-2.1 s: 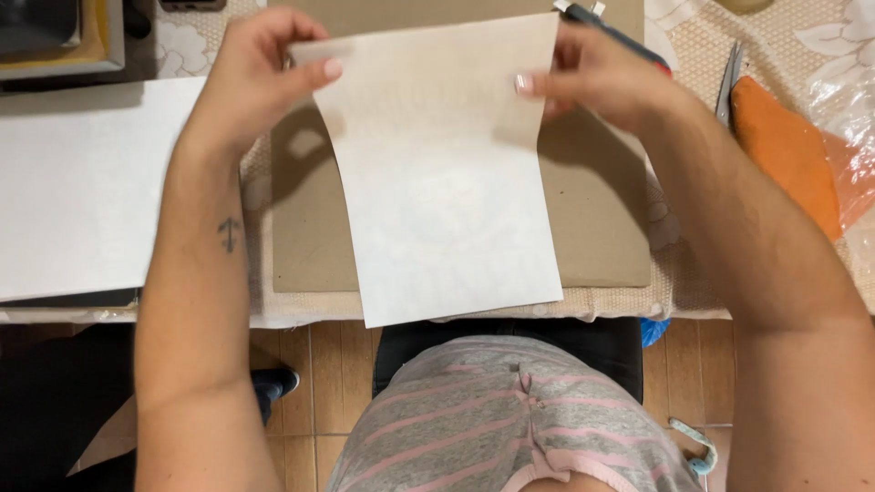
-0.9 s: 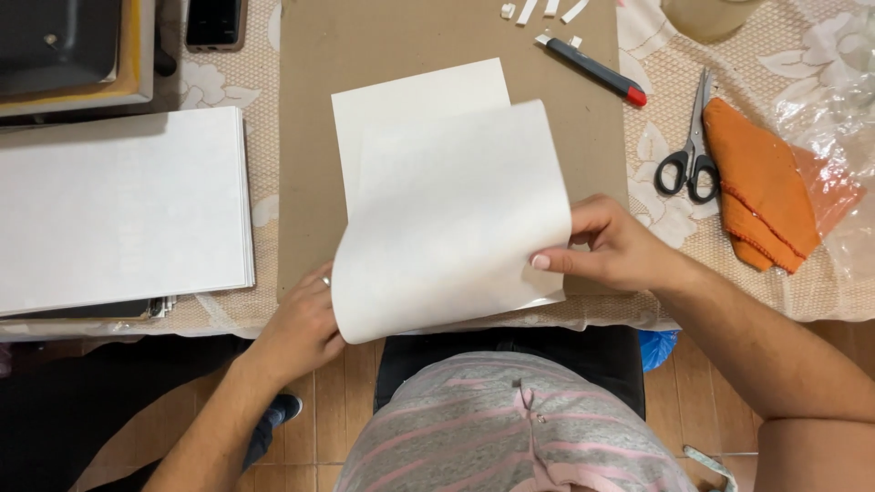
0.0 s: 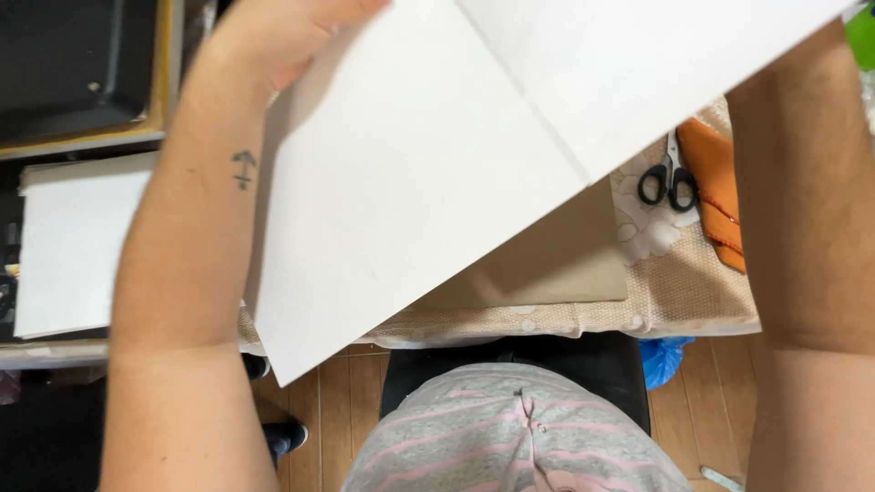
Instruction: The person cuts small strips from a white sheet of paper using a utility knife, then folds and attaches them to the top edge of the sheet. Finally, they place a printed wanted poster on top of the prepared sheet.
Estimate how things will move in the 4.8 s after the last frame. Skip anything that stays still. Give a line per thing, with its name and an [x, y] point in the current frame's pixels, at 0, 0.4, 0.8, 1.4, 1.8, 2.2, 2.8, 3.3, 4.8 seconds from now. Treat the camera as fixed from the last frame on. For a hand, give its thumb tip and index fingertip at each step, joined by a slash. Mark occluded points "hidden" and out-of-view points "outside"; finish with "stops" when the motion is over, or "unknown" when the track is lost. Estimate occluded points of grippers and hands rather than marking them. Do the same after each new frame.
printed wanted poster: [629, 61] [593, 94] [492, 151] [409, 216] [403, 207] [409, 191] [402, 174] [396, 189] [388, 199]
stiff white sheet with small tabs: [403, 178] [431, 223] [390, 261] hidden hidden hidden hidden [525, 184] [524, 138]
left hand: [394, 20]/[399, 9] [440, 107]/[444, 100] [338, 129]/[364, 127] [332, 277]/[328, 266] [299, 259]/[294, 253] [304, 214]/[300, 209] [298, 193]/[282, 204] [294, 177]/[288, 175] [290, 155]/[277, 158]
right hand: [612, 49]/[593, 12] [596, 188]/[582, 164] [496, 233]/[510, 218] [518, 146]/[513, 114] [521, 145]/[506, 139] [522, 158]/[508, 157] [518, 161]/[516, 161] [522, 159]/[506, 163] [524, 166]/[518, 169]

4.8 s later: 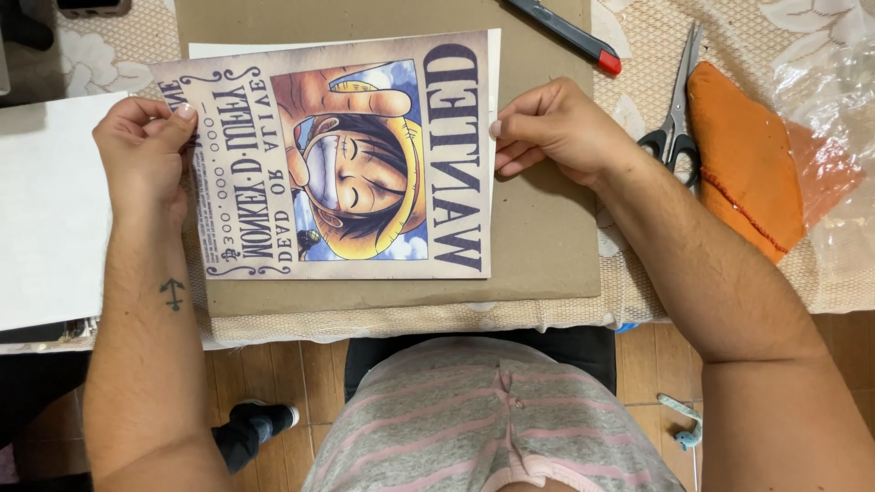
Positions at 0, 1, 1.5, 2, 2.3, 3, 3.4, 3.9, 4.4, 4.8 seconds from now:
printed wanted poster: [331, 161] [321, 137] [328, 148] [331, 156] [346, 157] [347, 164] [348, 165] [352, 168] [350, 167] [366, 169]
stiff white sheet with small tabs: [494, 89] [496, 89] [499, 162] [502, 169] [501, 147] [500, 153] [502, 157] [508, 157] [508, 160] [511, 126]
left hand: [192, 108]/[172, 116] [213, 161]/[204, 154] [224, 170]/[217, 161] [228, 181]/[226, 161] [213, 134]/[206, 136] [225, 118]/[210, 134] [224, 117]/[208, 131] [232, 122]/[217, 138] [221, 120]/[201, 123] [244, 170]/[219, 131]
right hand: [490, 133]/[483, 136] [492, 118]/[474, 94] [497, 134]/[478, 112] [496, 142]/[480, 122] [498, 126]/[493, 128] [491, 122]/[488, 135] [495, 124]/[493, 135] [500, 126]/[497, 136] [500, 128]/[497, 140] [514, 152]/[505, 117]

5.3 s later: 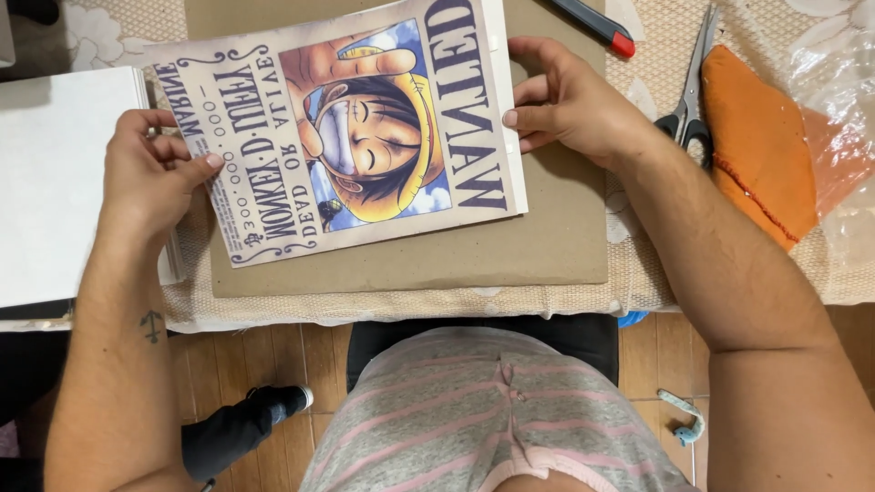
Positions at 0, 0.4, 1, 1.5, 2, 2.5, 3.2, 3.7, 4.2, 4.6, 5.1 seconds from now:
printed wanted poster: [339, 134] [337, 131] [331, 129] [335, 132] [340, 137] [332, 131] [320, 131] stops
stiff white sheet with small tabs: [506, 101] [504, 101] [501, 99] [504, 98] [502, 105] [496, 97] [488, 99] stops
left hand: [218, 159]/[184, 127] [217, 160]/[181, 125] [210, 158]/[177, 119] [212, 158]/[189, 120] [201, 106]/[194, 121] [202, 121]/[178, 115] [170, 107]/[160, 120] [168, 109]/[156, 120] stops
right hand: [506, 120]/[504, 51] [508, 122]/[504, 49] [506, 122]/[499, 59] [505, 120]/[496, 65] [493, 43]/[477, 78] [479, 4]/[479, 49] [482, 6]/[498, 54] [483, 7]/[505, 52] stops

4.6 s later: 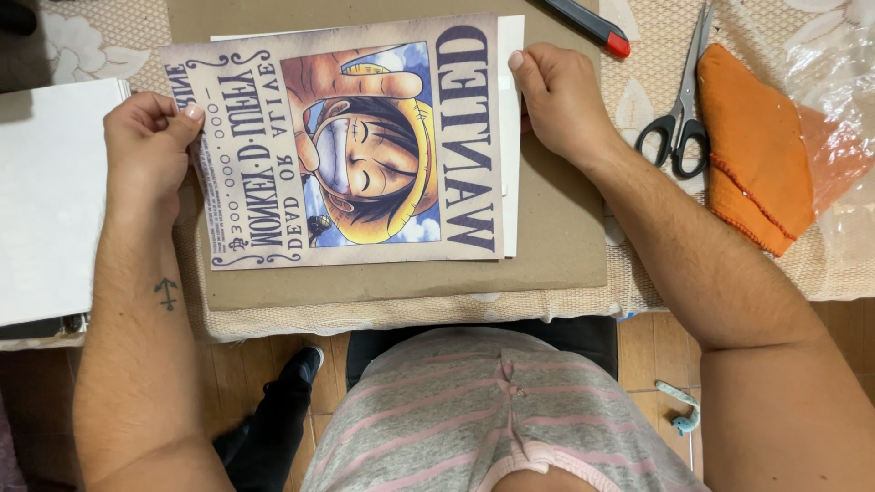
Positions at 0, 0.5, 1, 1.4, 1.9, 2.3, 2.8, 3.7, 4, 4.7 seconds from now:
left hand: [199, 108]/[184, 120] [197, 108]/[183, 119] [197, 109]/[185, 115] [198, 109]/[185, 116] [198, 109]/[183, 118] [197, 110]/[183, 119] [208, 110]/[194, 98] [193, 98]/[182, 95] [193, 99]/[179, 100] [201, 99]/[190, 101]

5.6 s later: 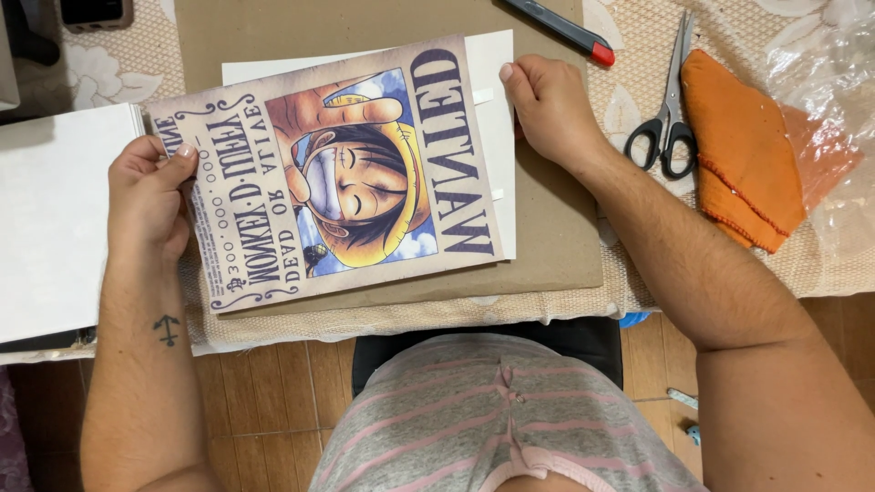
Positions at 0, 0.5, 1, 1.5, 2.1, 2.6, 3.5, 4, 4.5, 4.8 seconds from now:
printed wanted poster: [328, 175] [330, 176] [324, 181] [333, 171] [355, 184] [316, 162] [325, 155] [340, 147] [316, 136] [313, 133]
stiff white sheet with small tabs: [498, 137] [500, 137] [492, 137] [497, 134] [508, 148] [495, 149] [511, 123] [523, 123] stops
left hand: [195, 149]/[185, 148] [197, 151]/[190, 149] [188, 165]/[170, 171] [189, 159]/[151, 130] [239, 229]/[228, 198] [221, 208]/[205, 192] [211, 173]/[194, 169] [219, 149]/[198, 147] [209, 141]/[187, 152] [206, 143]/[184, 141]
right hand: [507, 66]/[527, 104] [509, 66]/[529, 104] [501, 66]/[523, 103] [511, 69]/[516, 109] [512, 160]/[504, 142] [504, 159]/[496, 118] [516, 130]/[515, 81] [533, 116]/[541, 58] [529, 112]/[534, 58] [528, 114]/[532, 58]

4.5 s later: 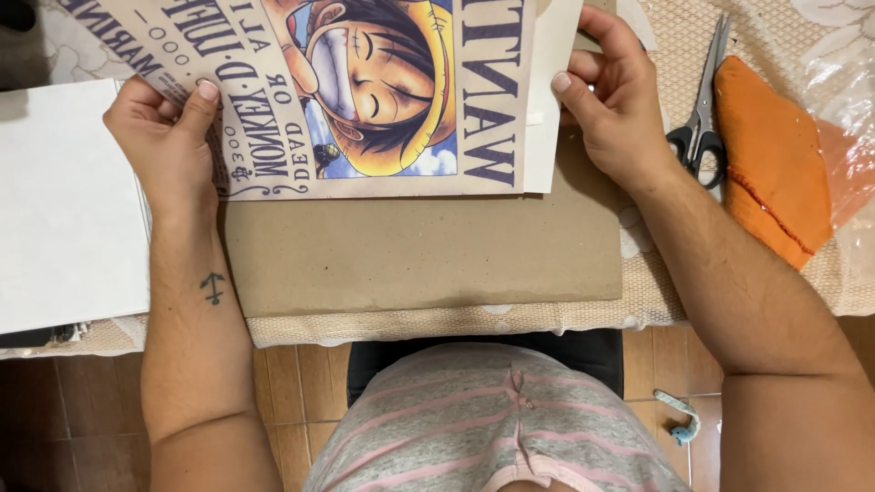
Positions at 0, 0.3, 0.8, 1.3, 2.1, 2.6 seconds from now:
left hand: [214, 81]/[190, 90] [211, 81]/[189, 78] [211, 80]/[189, 76] [211, 84]/[190, 83] [221, 92]/[182, 71] [222, 101]/[172, 76]

